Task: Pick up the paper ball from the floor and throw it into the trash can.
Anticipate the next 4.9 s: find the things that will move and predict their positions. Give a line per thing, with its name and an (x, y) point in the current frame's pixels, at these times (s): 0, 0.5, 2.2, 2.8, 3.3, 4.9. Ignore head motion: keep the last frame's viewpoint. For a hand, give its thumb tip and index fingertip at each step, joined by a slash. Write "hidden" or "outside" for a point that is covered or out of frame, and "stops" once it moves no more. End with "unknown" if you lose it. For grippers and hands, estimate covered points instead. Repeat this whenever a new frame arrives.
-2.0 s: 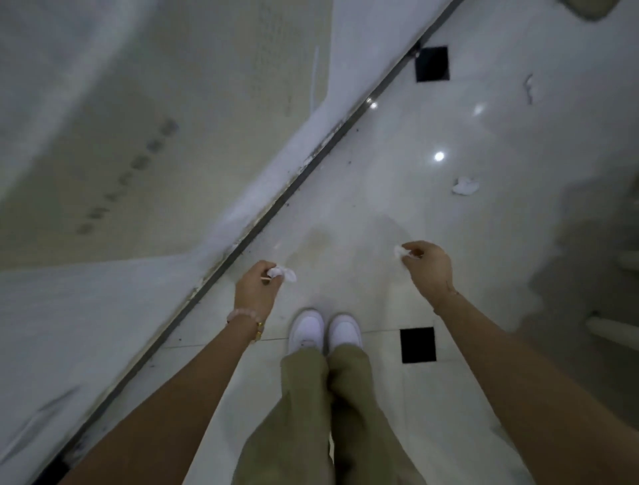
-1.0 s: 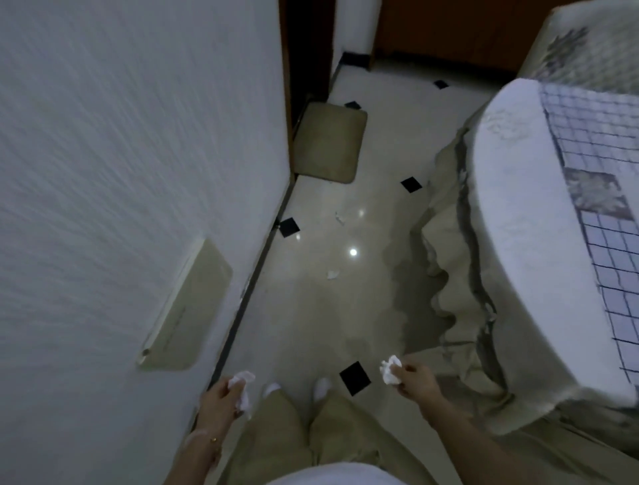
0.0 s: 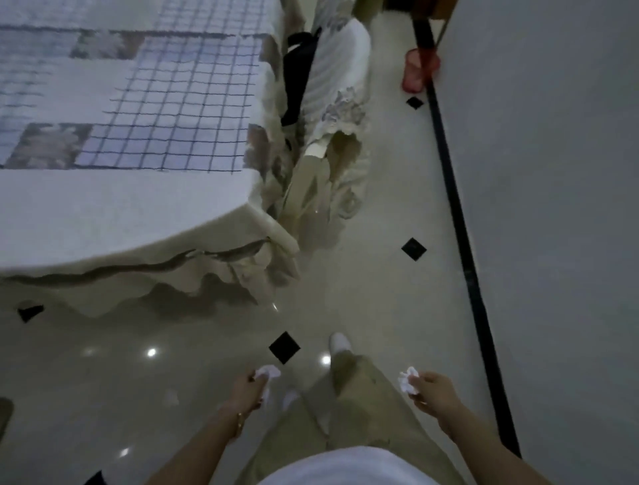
crumpled white paper ball: (267, 378) (359, 274) hidden outside outside hidden
crumpled white paper ball: (408, 381) (475, 330) (472, 14) (467, 10) outside hidden
left hand: (273, 374)/(277, 379) (366, 273)/(364, 280) unknown
right hand: (409, 381)/(408, 397) (477, 334)/(480, 337) (471, 14)/(470, 13) (467, 12)/(467, 9) outside unknown

